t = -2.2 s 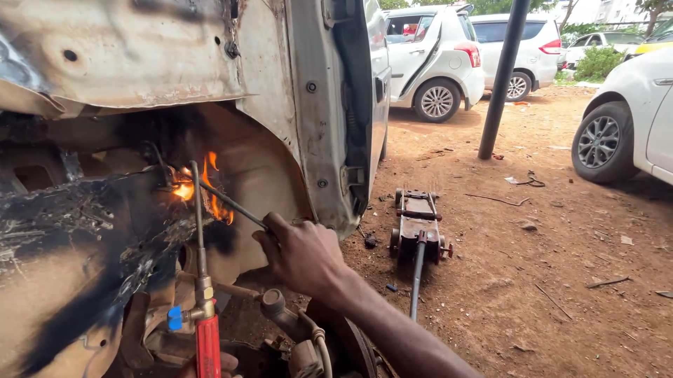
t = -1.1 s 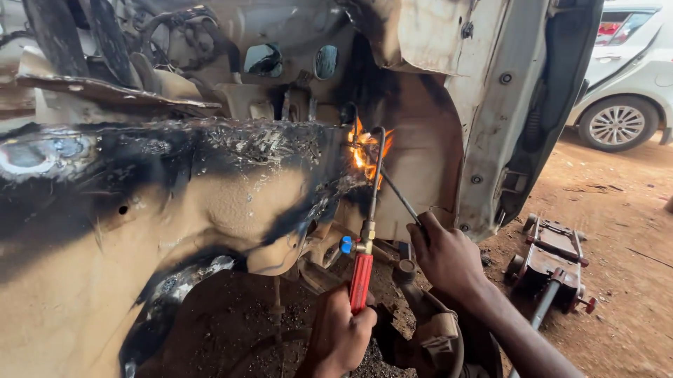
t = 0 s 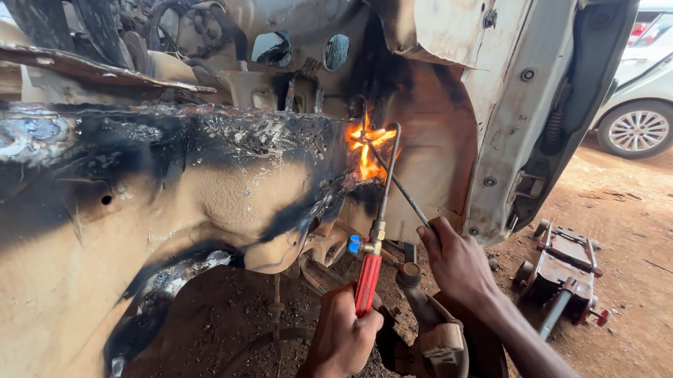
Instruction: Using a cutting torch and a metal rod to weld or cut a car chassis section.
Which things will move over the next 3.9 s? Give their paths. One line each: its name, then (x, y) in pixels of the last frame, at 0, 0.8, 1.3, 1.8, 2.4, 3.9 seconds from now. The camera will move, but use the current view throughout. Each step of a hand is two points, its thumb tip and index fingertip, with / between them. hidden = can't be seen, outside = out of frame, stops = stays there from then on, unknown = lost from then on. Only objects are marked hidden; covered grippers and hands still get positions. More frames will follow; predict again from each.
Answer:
metal rod with dark handle: (407, 195) (393, 190) (394, 190) (395, 181) (417, 188) (415, 184)
right hand: (423, 228)/(431, 230) (405, 225)/(405, 237) (405, 222)/(409, 224) (408, 212)/(397, 228) (432, 217)/(437, 216) (423, 217)/(438, 218)

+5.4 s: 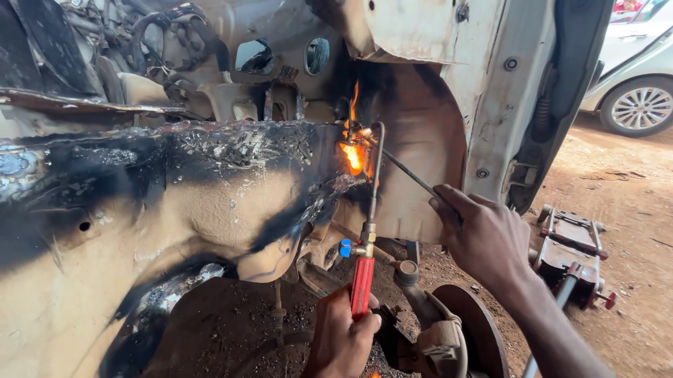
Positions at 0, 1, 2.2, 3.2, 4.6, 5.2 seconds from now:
metal rod with dark handle: (415, 178) (414, 178) (404, 197) (414, 176) (399, 181) (399, 181)
right hand: (433, 204)/(439, 189) (435, 202)/(434, 206) (426, 229)/(433, 226) (435, 207)/(440, 187) (434, 201)/(418, 213) (422, 211)/(423, 206)

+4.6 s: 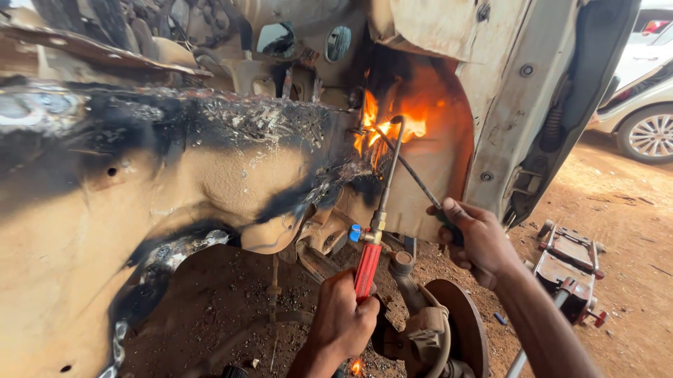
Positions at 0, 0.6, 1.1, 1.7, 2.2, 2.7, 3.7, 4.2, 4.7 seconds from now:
metal rod with dark handle: (416, 178) (417, 178) (414, 176) (410, 182) (406, 175) (425, 167) (409, 176) (421, 166) (417, 172)
left hand: (368, 299)/(367, 300) (371, 301)/(369, 303) (363, 297)/(365, 292) (361, 299)/(359, 299) (362, 302)/(357, 306) (353, 298)/(355, 293) (358, 297)/(362, 293) (358, 298)/(361, 298) (360, 296)/(360, 287)
right hand: (450, 201)/(433, 211) (437, 209)/(437, 205) (437, 200)/(429, 210) (430, 208)/(433, 214) (419, 208)/(426, 203) (445, 201)/(446, 195) (435, 210)/(442, 211) (447, 189)/(445, 186) (439, 200)/(442, 199)

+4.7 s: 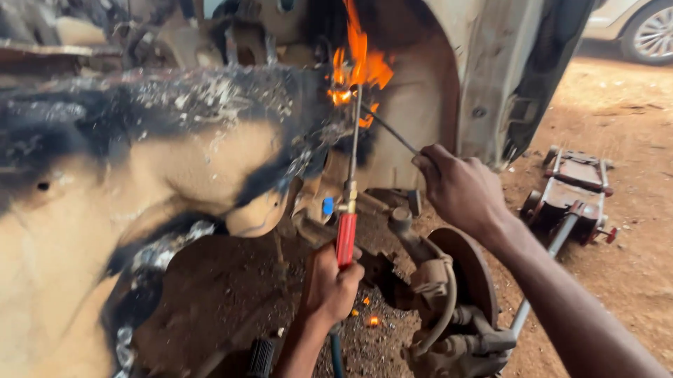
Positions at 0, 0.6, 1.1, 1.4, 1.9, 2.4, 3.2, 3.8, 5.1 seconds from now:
gas torch with red handle: (350, 195) (348, 189) (347, 199) (341, 200) (329, 197) stops
metal rod with dark handle: (393, 132) (399, 168) (399, 125) (404, 138) (410, 137) (403, 125) (408, 120) (387, 120) (389, 138)
right hand: (419, 158)/(423, 156) (430, 171)/(435, 166) (427, 144)/(439, 142) (433, 154)/(441, 153) (435, 157)/(445, 156) (432, 154)/(437, 150) (437, 151)/(441, 147) (407, 149)/(412, 153) (410, 174)/(413, 159)

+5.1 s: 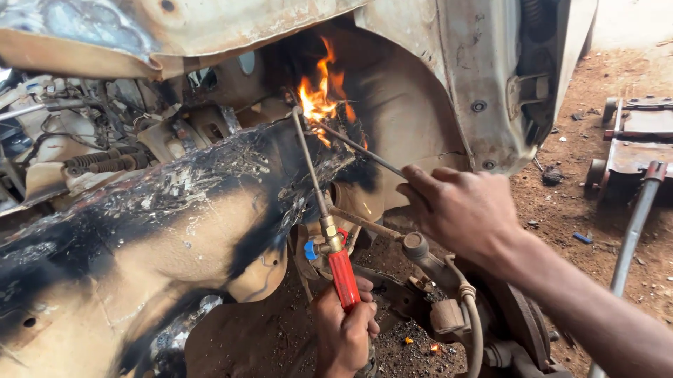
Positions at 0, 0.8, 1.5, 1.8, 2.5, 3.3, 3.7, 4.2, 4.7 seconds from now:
gas torch with red handle: (329, 230) (332, 218) (338, 219) (337, 218) (333, 222) (330, 229) (336, 228) stops
metal rod with dark handle: (371, 155) (370, 150) (373, 153) (369, 147) (378, 143) (387, 133) (378, 136) (400, 139) (395, 137)
left hand: (367, 305)/(369, 290) (370, 287)/(374, 275) (374, 292)/(378, 278) (373, 291)/(378, 277) (372, 297)/(375, 279) (371, 304)/(372, 286) stops
right hand: (404, 190)/(406, 170) (393, 183)/(397, 167) (403, 189)/(406, 170) (396, 184)/(400, 169) (406, 175)/(414, 164) (416, 167)/(423, 160) (409, 168)/(420, 164) (428, 162)/(437, 161) (439, 165)/(441, 159)

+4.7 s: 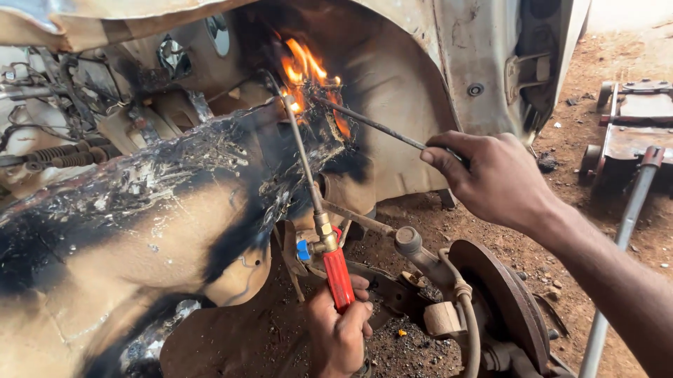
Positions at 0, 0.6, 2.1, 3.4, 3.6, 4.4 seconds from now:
gas torch with red handle: (325, 229) (335, 225) (337, 212) stops
metal rod with dark handle: (384, 129) (373, 143) (376, 170) stops
left hand: (362, 305)/(365, 287) (370, 303)/(372, 287) (370, 285)/(375, 271) stops
right hand: (430, 159)/(433, 152) (408, 167)/(406, 184) (412, 201)/(422, 199) stops

